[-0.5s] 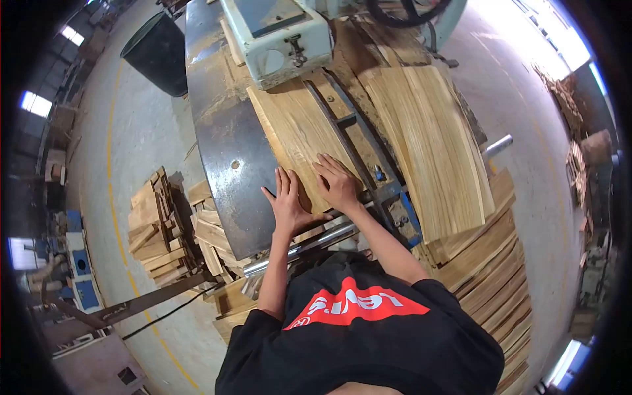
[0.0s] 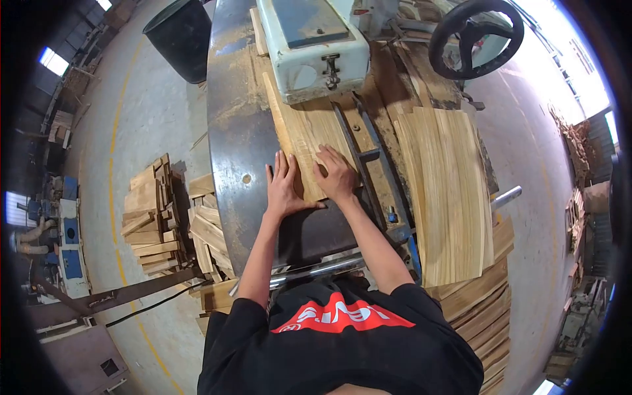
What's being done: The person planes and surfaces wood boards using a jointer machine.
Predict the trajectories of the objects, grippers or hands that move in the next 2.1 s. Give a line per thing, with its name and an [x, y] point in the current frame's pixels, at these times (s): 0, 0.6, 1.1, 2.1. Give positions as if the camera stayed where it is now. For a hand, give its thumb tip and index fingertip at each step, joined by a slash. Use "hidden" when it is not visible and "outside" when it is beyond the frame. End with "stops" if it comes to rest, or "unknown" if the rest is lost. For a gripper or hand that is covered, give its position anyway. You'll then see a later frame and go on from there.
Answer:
wide light wood board: [310, 138] [286, 184] [322, 360] [322, 360]
wide pale wood board with striped grain: [443, 193] [443, 193] [443, 184] [406, 188]
left hand: [322, 206]/[290, 155] [312, 181]/[270, 146] [310, 175]/[276, 146] [371, 244]/[369, 240]
right hand: [318, 163]/[319, 153] [311, 154]/[320, 137] [431, 213]/[481, 190] [404, 208]/[438, 196]

